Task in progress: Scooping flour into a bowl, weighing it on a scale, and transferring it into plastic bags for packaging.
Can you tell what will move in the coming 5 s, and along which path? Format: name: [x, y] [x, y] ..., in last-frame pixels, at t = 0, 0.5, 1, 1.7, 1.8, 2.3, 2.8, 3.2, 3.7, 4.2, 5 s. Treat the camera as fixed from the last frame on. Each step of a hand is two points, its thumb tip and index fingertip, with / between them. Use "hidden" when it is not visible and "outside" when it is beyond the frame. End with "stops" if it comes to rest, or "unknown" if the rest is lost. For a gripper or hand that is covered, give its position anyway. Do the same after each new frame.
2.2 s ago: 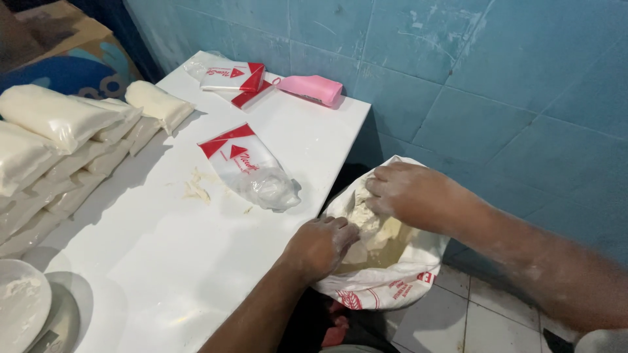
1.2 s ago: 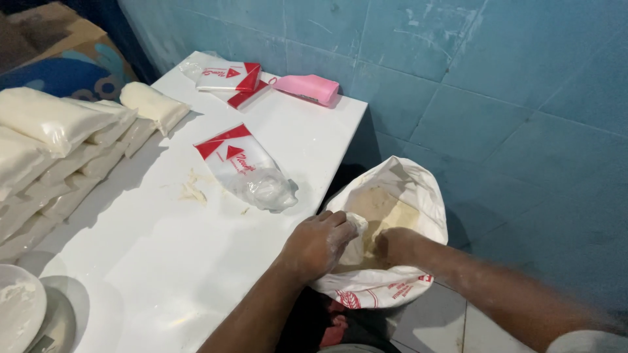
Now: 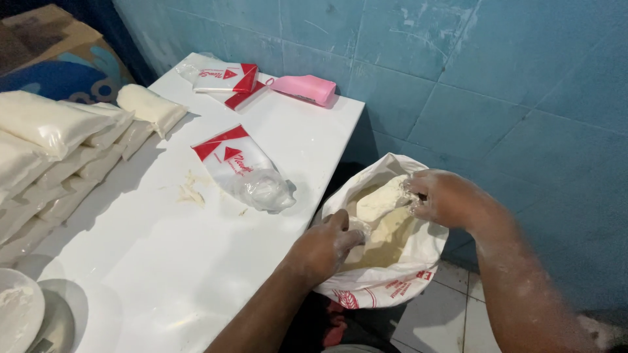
clear plastic scoop: [384, 199] [361, 220] [362, 209] [396, 208] [393, 205] [383, 209] [372, 213] [388, 198] [362, 217] [368, 207] [392, 222]
right hand: [413, 209]/[410, 198] [374, 232]/[373, 228] [380, 197]/[380, 203] [412, 204]/[416, 209] [405, 209]/[407, 213] [356, 231]/[350, 229] [390, 231]/[389, 218] [414, 212]/[414, 198] [378, 229]/[374, 220] [391, 211]/[387, 199] [414, 232]/[407, 219]

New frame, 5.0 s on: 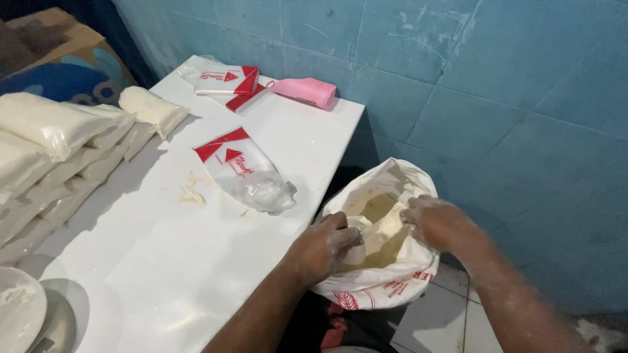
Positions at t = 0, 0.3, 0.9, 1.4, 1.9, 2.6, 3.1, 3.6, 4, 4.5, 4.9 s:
clear plastic scoop: [391, 222] [381, 233] hidden hidden hidden hidden hidden hidden hidden hidden hidden
open clear plastic bag of flour: [354, 243] [355, 240] [360, 240] [375, 221] [375, 213] [367, 206] [231, 180] [60, 276] [38, 309] [34, 329] [39, 315]
left hand: [358, 243]/[355, 242] [354, 239]/[352, 241] [357, 236]/[349, 231] [375, 200]/[376, 209] [359, 183]/[362, 193] [352, 169]/[352, 175] [176, 117]/[176, 137] outside outside outside outside
right hand: [413, 231]/[406, 219] [402, 240]/[397, 231] [391, 232]/[383, 229] [409, 206]/[398, 194] [412, 205]/[404, 192] [408, 174]/[411, 186] [278, 114]/[282, 131] [90, 215]/[103, 224] [68, 228]/[73, 235] [76, 267]/[81, 256] [103, 252]/[92, 257]

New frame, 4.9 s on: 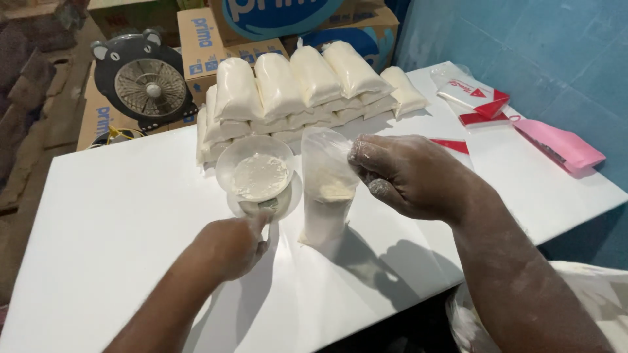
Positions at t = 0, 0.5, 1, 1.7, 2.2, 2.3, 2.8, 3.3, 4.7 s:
open clear plastic bag of flour: [327, 191] [330, 189] [330, 188] [329, 193] [330, 197] [331, 192] [333, 154] [251, 115] [246, 132]
left hand: [264, 242]/[267, 212] [254, 244]/[267, 213] [291, 211]/[297, 171] [303, 164]/[303, 168] [301, 169]/[304, 167] [303, 175]/[312, 156] [270, 96]/[287, 105] [174, 43]/[183, 53] [216, 113]/[219, 115]
right hand: [380, 180]/[375, 179] [375, 180]/[374, 181] [372, 179]/[376, 182] [368, 150]/[361, 149] [378, 161]/[369, 160] [378, 159]/[370, 163] [390, 95]/[377, 96] [275, 42]/[276, 46] [251, 88]/[233, 70]

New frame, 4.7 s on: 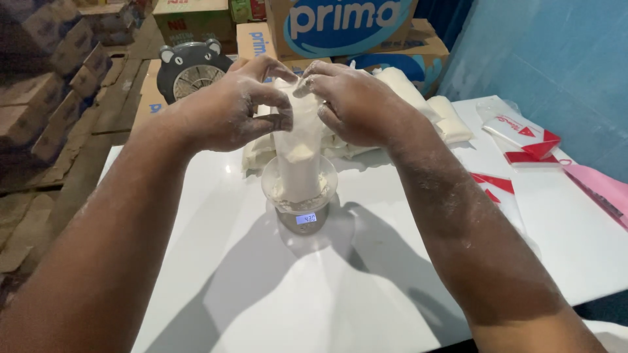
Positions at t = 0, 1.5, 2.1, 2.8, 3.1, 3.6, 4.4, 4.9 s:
open clear plastic bag of flour: [298, 147] [311, 165] stops
left hand: [286, 130]/[287, 132] outside outside outside outside outside outside outside
right hand: [319, 109]/[303, 91] outside outside outside outside outside outside outside

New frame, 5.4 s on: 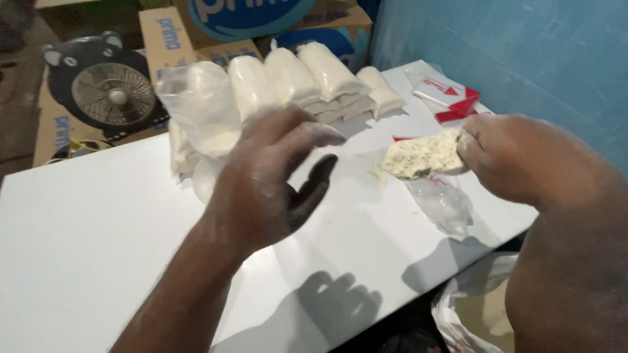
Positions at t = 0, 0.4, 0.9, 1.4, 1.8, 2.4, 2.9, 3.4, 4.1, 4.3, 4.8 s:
clear plastic scoop: [425, 156] [253, 44] [202, 63] [189, 73] [175, 67] [179, 65] [184, 57] [185, 47] [201, 41] [238, 36] [513, 179]
open clear plastic bag of flour: [209, 127] [208, 133] [212, 129] [215, 132] [216, 131] [220, 131] [222, 135] [219, 133] [219, 134] [217, 134] [234, 171]
left hand: [331, 162]/[338, 143] [199, 121]/[127, 83] [235, 137]/[169, 100] [233, 138]/[175, 106] [236, 142]/[177, 108] [237, 143]/[181, 109] [234, 142]/[178, 107] [229, 141]/[170, 103] [228, 142]/[157, 95] [225, 135]/[130, 84] [418, 211]/[403, 144]
right hand: [471, 151]/[484, 164] [301, 23]/[321, 43] [219, 42]/[226, 28] [190, 38]/[173, 18] [175, 28]/[173, 25] [188, 26]/[184, 28] [198, 28]/[188, 16] [195, 15]/outside [234, 12]/[246, 8] [283, 17]/[299, 28] [545, 169]/[555, 191]

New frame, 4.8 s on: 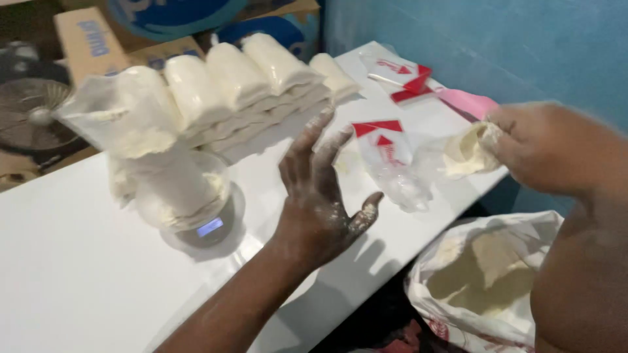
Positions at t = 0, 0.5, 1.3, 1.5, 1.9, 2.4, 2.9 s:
clear plastic scoop: [461, 152] [500, 270] [475, 272] [480, 276] [496, 271] [420, 169] [208, 85]
left hand: [375, 200]/[347, 138] [461, 271]/[468, 268] [442, 305]/[441, 289] [443, 304]/[440, 290] [445, 299]/[445, 278] [352, 189]/[356, 181] [33, 171]/[10, 151]
right hand: [487, 139]/[499, 158] [514, 268]/[520, 262] [506, 273]/[505, 269] [516, 277]/[509, 269] [533, 275]/[525, 287] [452, 162]/[461, 173] [255, 69]/[269, 82]

